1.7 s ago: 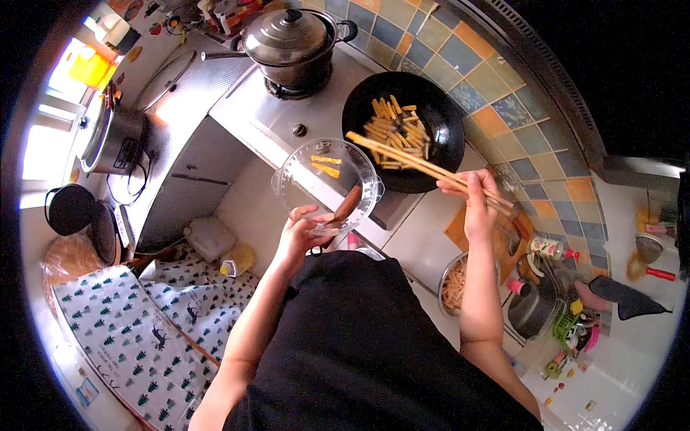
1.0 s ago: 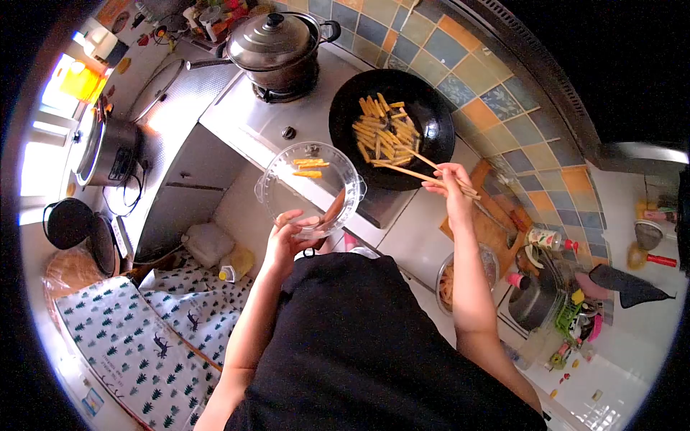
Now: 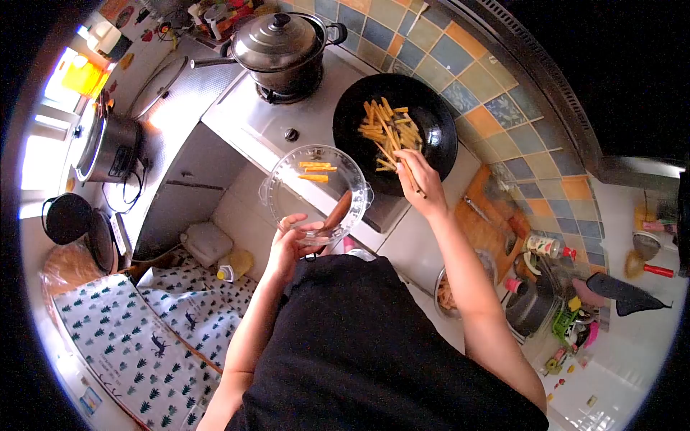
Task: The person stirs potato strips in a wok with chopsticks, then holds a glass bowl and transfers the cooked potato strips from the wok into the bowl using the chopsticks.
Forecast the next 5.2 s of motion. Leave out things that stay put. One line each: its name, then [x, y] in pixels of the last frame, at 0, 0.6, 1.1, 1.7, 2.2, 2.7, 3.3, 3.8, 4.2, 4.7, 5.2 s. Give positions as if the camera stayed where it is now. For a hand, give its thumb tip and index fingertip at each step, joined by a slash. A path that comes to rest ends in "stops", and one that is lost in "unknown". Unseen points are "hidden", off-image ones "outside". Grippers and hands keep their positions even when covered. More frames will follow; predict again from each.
clear glass bowl: [316, 193] [316, 191] [313, 192] [314, 195] [313, 196] [313, 196] [286, 183] [289, 184] [292, 178] [296, 172] [287, 181]
pair of wooden chopsticks: [400, 155] [393, 151] [415, 144] [410, 153] [411, 153] [410, 153] [411, 152] [407, 152] [396, 155] [371, 157] [353, 166]
bunch of potato strips: [377, 114] [375, 112] [365, 131] [354, 139] [353, 140] [353, 140] [353, 139] [348, 138] [350, 145] [306, 154] [278, 187]
left hand: [300, 231]/[304, 216] [300, 230]/[304, 213] [299, 232]/[302, 214] [299, 234]/[302, 217] [298, 236]/[302, 219] [297, 236]/[301, 218] [278, 221]/[279, 206] [280, 217]/[282, 204] [281, 209]/[283, 197] [284, 205]/[289, 191] [278, 218]/[280, 202]
right hand: [404, 162]/[402, 152] [388, 149]/[393, 144] [434, 135]/[423, 139] [430, 145]/[418, 148] [430, 144]/[419, 148] [431, 144]/[418, 147] [431, 144]/[419, 147] [431, 145]/[419, 148] [436, 152]/[423, 157] [410, 142]/[395, 150] [384, 152]/[371, 157]

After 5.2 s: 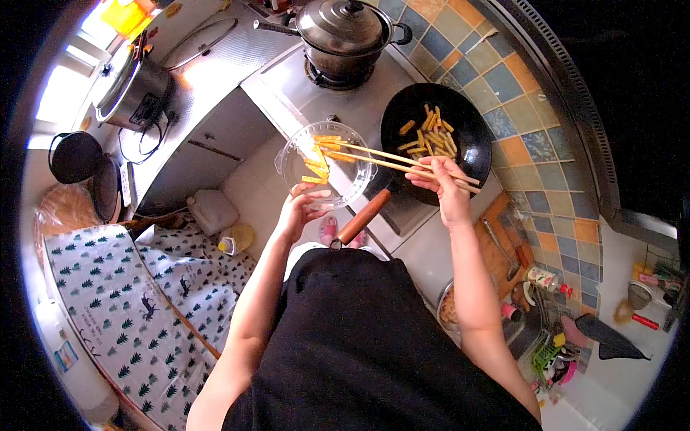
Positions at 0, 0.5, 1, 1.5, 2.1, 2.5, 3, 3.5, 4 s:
clear glass bowl: [326, 165] [333, 159] [357, 166] [352, 170] [333, 176] [335, 183] [338, 183] stops
pair of wooden chopsticks: [404, 166] [464, 169] [475, 162] [456, 153] [452, 174] [448, 197] [446, 200] stops
bunch of potato strips: [317, 169] [315, 171] [337, 173] [333, 178] [314, 184] [318, 190] [322, 191] stops
bunch of potato strips: hidden hidden [444, 120] [426, 124] [399, 155] [402, 165] stops
left hand: [309, 200]/[314, 185] [313, 197]/[317, 180] [333, 199]/[337, 190] [330, 203]/[336, 192] [312, 209]/[316, 194] [314, 213]/[319, 198] [318, 213]/[324, 202] [319, 210]/[325, 198] [324, 209]/[328, 197]
right hand: [438, 160]/[423, 161] [494, 178]/[480, 173] [486, 164]/[479, 157] [467, 148]/[458, 150] [476, 169]/[461, 172] [472, 197]/[458, 198] [470, 202]/[457, 202] stops

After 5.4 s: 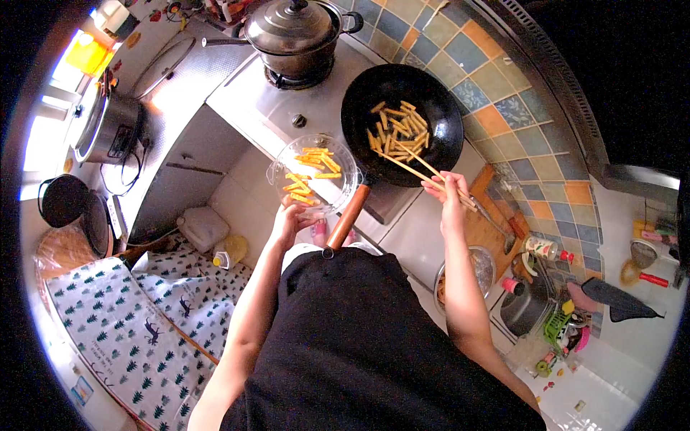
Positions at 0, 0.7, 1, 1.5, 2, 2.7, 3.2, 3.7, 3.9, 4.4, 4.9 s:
pair of wooden chopsticks: [429, 178] [420, 179] [419, 183] [418, 184] [419, 184] [408, 182] [422, 186] [390, 184] [389, 184] [396, 184] [400, 200]
bunch of potato strips: [376, 141] [367, 155] [367, 156] [366, 156] [368, 159] [320, 156] [321, 155] [321, 156] [322, 156] [323, 156] hidden
potato strip: hidden hidden hidden hidden hidden hidden [376, 140] [357, 136] [355, 135] [351, 138] [336, 143]
right hand: [451, 175]/[442, 174] [445, 173]/[433, 177] [442, 180]/[434, 183] [443, 183]/[434, 187] [448, 185]/[439, 188] [445, 182]/[432, 185] [428, 189]/[426, 187] [395, 193]/[395, 185] [394, 196]/[395, 188] [408, 192]/[404, 186] [418, 207]/[413, 201]

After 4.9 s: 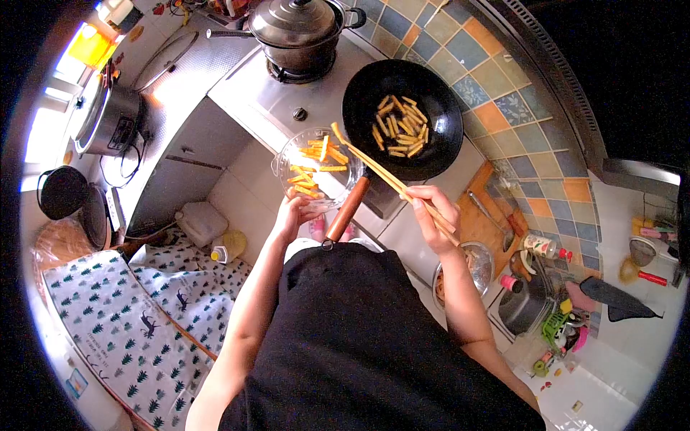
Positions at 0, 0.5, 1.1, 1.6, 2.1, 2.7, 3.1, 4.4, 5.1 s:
clear glass bowl: [318, 168] [314, 167] [320, 155] [315, 163] [308, 169] [312, 164] [311, 163] [311, 154] [299, 158]
pair of wooden chopsticks: [401, 190] [430, 174] [434, 162] [418, 141] [414, 137] [414, 135] [415, 135] [415, 148] [368, 155]
potato strip: [339, 133] [326, 138] [327, 122] [322, 130] hidden hidden hidden hidden hidden
bunch of potato strips: hidden hidden [389, 127] [372, 116] [355, 114] [354, 113] [354, 113] [347, 124] [301, 136]
left hand: [305, 200]/[308, 191] [300, 200]/[301, 188] [303, 192]/[305, 177] [298, 198]/[302, 188] [294, 198]/[296, 188] [299, 194]/[300, 186] [299, 192]/[300, 181] [301, 185]/[304, 176] [290, 191]/[292, 181]
right hand: [419, 197]/[414, 191] [441, 175]/[437, 171] [447, 158]/[440, 154] [431, 133]/[422, 137] [441, 134]/[429, 135] [440, 131]/[428, 132] [441, 130]/[429, 133] [453, 144]/[438, 145] [396, 151]/[381, 153]

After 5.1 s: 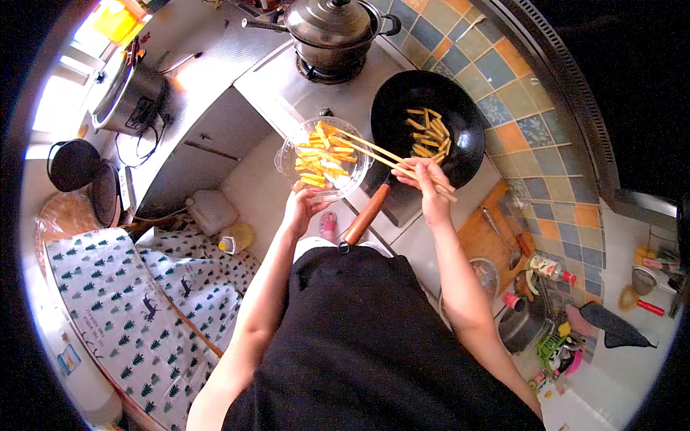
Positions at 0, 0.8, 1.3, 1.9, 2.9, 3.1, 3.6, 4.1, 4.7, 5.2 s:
clear glass bowl: [323, 158] [342, 150] [364, 154] [357, 158] [330, 158] [331, 157] [332, 155] [331, 153] [332, 150] [334, 146]
pair of wooden chopsticks: [396, 164] [487, 175] [484, 170] [459, 161] [434, 151] [433, 150] [434, 150] [435, 149] [433, 149] [434, 158]
bunch of potato strips: hidden hidden [440, 139] [412, 135] [384, 128] [382, 128] [382, 126] [382, 126] [378, 126] [371, 126]
left hand: [312, 190]/[314, 180] [322, 186]/[326, 166] [343, 188]/[348, 169] [337, 194]/[339, 174] [318, 186]/[318, 174] [319, 185]/[322, 173] [321, 183]/[324, 170] [320, 182]/[323, 168] [322, 178]/[324, 165] [321, 173]/[324, 162]
right hand: [423, 163]/[408, 163] [507, 181]/[497, 173] [495, 168]/[486, 160] [476, 158]/[465, 159] [448, 144]/[439, 148] [448, 143]/[438, 148] [448, 141]/[439, 147] [449, 140]/[440, 147] [450, 141]/[441, 147] [453, 151]/[444, 156]

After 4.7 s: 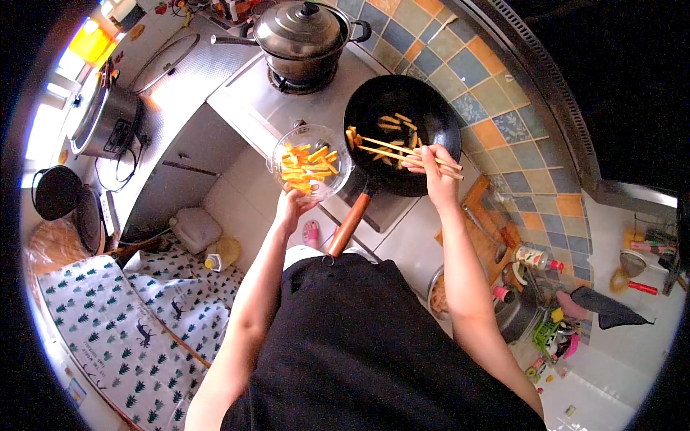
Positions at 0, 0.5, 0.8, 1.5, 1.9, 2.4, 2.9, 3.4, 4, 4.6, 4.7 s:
pair of wooden chopsticks: [410, 156] [411, 166] [385, 167] [413, 167] [424, 166] [418, 173] [416, 176] [418, 175] [384, 190] [384, 193] [415, 186]
bunch of potato strips: [353, 137] [346, 139] [314, 146] hidden hidden hidden hidden hidden hidden hidden hidden
potato strip: hidden hidden [369, 138] [373, 138] [374, 137] [360, 144] [358, 146] [361, 146] [322, 151] hidden hidden
left hand: [301, 191]/[302, 178] [300, 187]/[302, 175] [300, 187]/[302, 175] [291, 195]/[292, 182] [288, 202]/[290, 183] [288, 203]/[289, 190] [294, 202]/[295, 187] [295, 200]/[298, 185] [291, 199]/[292, 182] [301, 199]/[304, 178] [302, 199]/[304, 178]
right hand: [426, 147]/[418, 153] [429, 159]/[420, 164] [401, 162]/[393, 166] [426, 162]/[420, 163] [449, 163]/[437, 165] [445, 168]/[432, 171] [446, 171]/[435, 174] [447, 172]/[435, 175] [417, 186]/[403, 190] [422, 195]/[409, 195] [452, 191]/[435, 190]

